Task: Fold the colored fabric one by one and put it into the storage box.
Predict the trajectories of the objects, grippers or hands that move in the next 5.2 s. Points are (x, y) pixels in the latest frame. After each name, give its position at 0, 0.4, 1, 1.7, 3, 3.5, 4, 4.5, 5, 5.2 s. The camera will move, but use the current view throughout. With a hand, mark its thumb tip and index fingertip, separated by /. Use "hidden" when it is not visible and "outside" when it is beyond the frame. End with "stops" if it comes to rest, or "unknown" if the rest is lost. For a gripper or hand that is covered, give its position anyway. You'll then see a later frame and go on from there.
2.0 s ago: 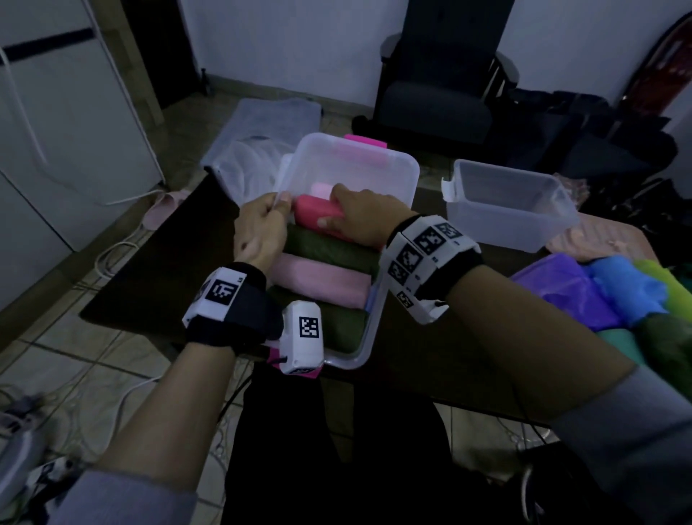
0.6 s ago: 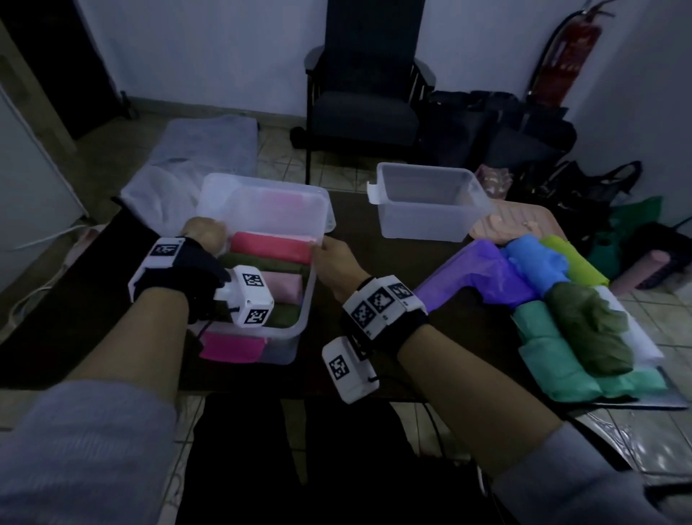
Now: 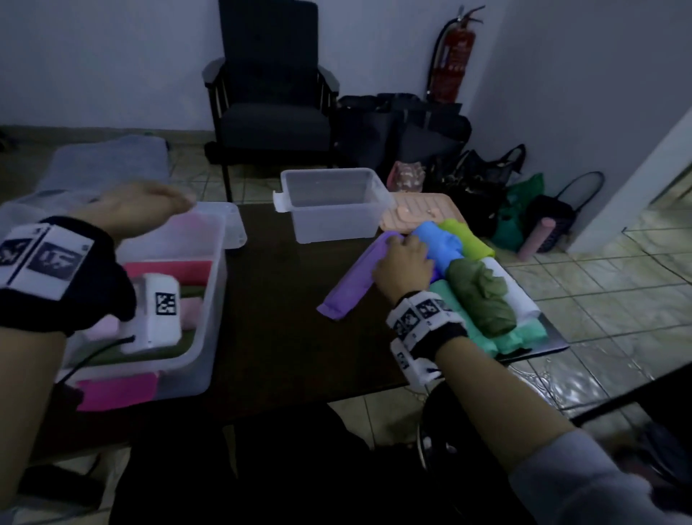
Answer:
dark green fabric: (480, 293) (463, 270) (423, 253) (303, 307) (307, 340) (317, 334) (335, 313) (303, 300) (299, 314) (301, 323)
purple fabric: (368, 268) (368, 268) (368, 268) (368, 268) (368, 268) (383, 263) stops
left hand: (198, 196)/(192, 199) (322, 310)/(301, 295) (295, 363)/(271, 334) (298, 359)/(266, 328) (289, 329)/(273, 350) (304, 306)/(302, 311) (283, 253)/(289, 242) (267, 313)/(264, 310) (292, 314)/(273, 331) (297, 316)/(274, 330)
right hand: (390, 258)/(396, 243) (459, 278)/(488, 269) (422, 268)/(444, 248) (287, 321)/(319, 294) (329, 336)/(311, 305) (343, 291)/(333, 281) (299, 346)/(314, 310) (299, 318)/(319, 279) (306, 392)/(300, 352) (314, 403)/(299, 367)

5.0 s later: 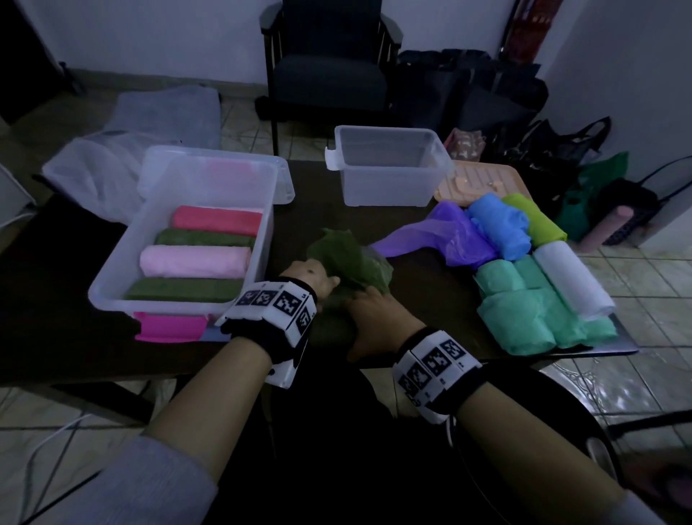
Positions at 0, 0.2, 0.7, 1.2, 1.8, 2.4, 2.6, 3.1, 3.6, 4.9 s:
dark green fabric: (346, 277) (346, 286) (372, 262) (356, 291) (346, 284) (347, 291) (347, 289) (346, 278) (344, 269) (340, 286)
left hand: (337, 276)/(316, 291) (342, 279)/(317, 290) (377, 229)/(374, 222) (363, 237)/(369, 236) (365, 296)/(356, 266) (359, 300)/(358, 267) (359, 299)/(357, 265) (354, 282)/(356, 276) (340, 333)/(342, 306) (323, 337)/(326, 313)
right hand: (345, 356)/(341, 316) (352, 367)/(339, 330) (361, 346)/(345, 313) (360, 351)/(343, 317) (360, 362)/(334, 321) (364, 364)/(348, 314) (359, 364)/(341, 325) (357, 343)/(352, 310) (354, 305)/(356, 291) (340, 341)/(339, 305)

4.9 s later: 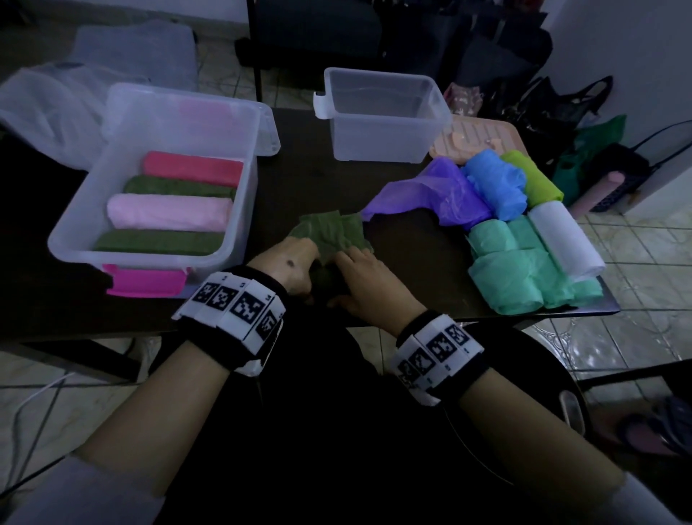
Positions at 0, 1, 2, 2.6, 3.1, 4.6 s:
clear storage box with pink latches: (164, 195) (164, 195) (164, 195) (180, 195) (191, 194) (157, 197)
dark green fabric: (330, 244) (325, 255) (317, 266) (305, 269) (294, 204) (172, 122)
left hand: (311, 295)/(315, 271) (311, 295)/(320, 265) (301, 281)/(317, 252) unknown
right hand: (329, 300)/(328, 263) (320, 294)/(316, 252) (312, 298)/(319, 260) (305, 295)/(321, 261) (284, 226)/(310, 206) (187, 124)/(170, 95)

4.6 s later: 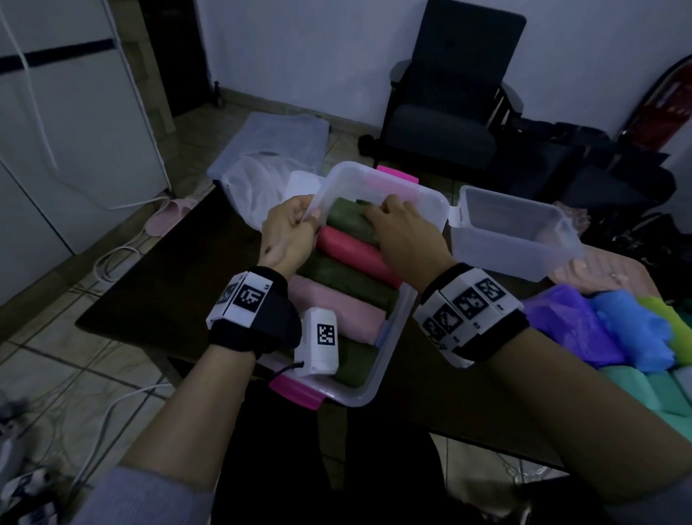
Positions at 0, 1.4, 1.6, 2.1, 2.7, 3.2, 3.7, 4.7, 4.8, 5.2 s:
clear storage box with pink latches: (348, 284) (364, 279) (369, 281) stops
dark green fabric: (355, 220) (374, 238) stops
blue fabric: (633, 329) (633, 329) (633, 329) (633, 329) (626, 315) (516, 301) (493, 330) (488, 328) (481, 327) (485, 321)
left hand: (314, 208)/(322, 196) (334, 216)/(320, 212) (381, 209)/(354, 186) (525, 386)/(492, 351) (496, 403)/(470, 356) (497, 403)/(468, 354) (479, 389)/(454, 345) (468, 277)/(455, 281) (458, 265)/(435, 286) (468, 300)/(458, 292)
right hand: (372, 227)/(363, 202) (416, 249)/(397, 263) (464, 271)/(456, 274) (655, 330)/(676, 328) (596, 319)/(643, 327) (512, 328)/(532, 291) (492, 319)/(505, 308) (517, 364)/(497, 354) (499, 365)/(478, 339) (494, 398)/(472, 355)

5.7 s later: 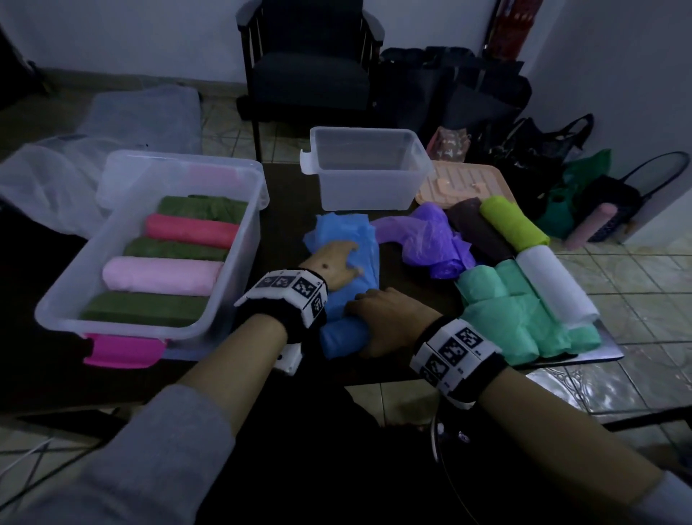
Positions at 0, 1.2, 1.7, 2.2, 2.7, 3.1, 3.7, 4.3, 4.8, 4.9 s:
blue fabric: (348, 276) (347, 276) (347, 267) (345, 278) (349, 274) (344, 305) (337, 305) (328, 292) (330, 303) (327, 302)
left hand: (360, 266)/(352, 243) (333, 283)/(335, 288) (331, 326)/(338, 294) (334, 318)/(332, 287) (326, 317)/(334, 292) (333, 288)/(340, 268) (322, 301)/(329, 276) (325, 303)/(328, 292) (324, 299)/(322, 286) (322, 315)/(325, 289)
right hand: (351, 348)/(340, 316) (344, 324)/(348, 310) (341, 318)/(346, 288) (342, 322)/(344, 291) (339, 322)/(336, 295) (343, 362)/(342, 329) (329, 351)/(331, 310) (324, 321)/(328, 291) (330, 322)/(329, 293) (330, 317)/(330, 294)

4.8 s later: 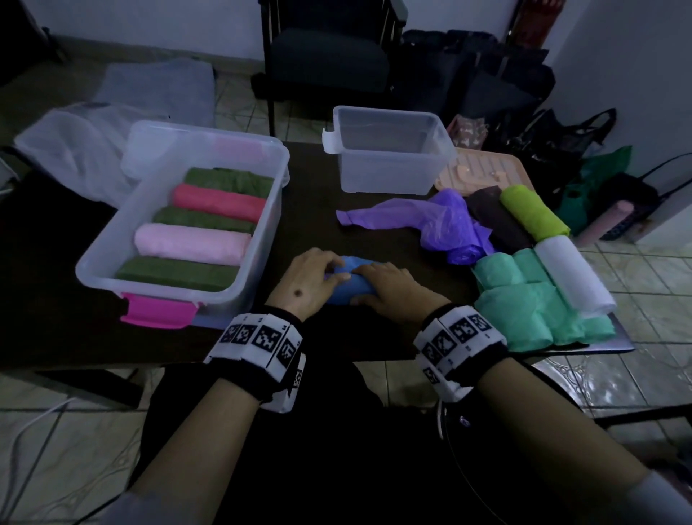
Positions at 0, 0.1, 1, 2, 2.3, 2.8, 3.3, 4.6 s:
blue fabric: (350, 280) (348, 280) (349, 285) (201, 147) (198, 154) (206, 156) (215, 164) (231, 164)
left hand: (345, 276)/(343, 264) (342, 292)/(345, 267) (338, 293)/(347, 269) (105, 214)/(113, 208) (105, 217)/(112, 206) (107, 218)/(112, 206) (108, 217)/(110, 205) (380, 295)/(353, 266)
right hand: (350, 300)/(349, 272) (349, 295)/(349, 273) (343, 303)/(348, 274) (197, 163)/(227, 138) (198, 170)/(215, 127) (216, 154)/(216, 137) (228, 160)/(220, 148) (550, 264)/(582, 258)

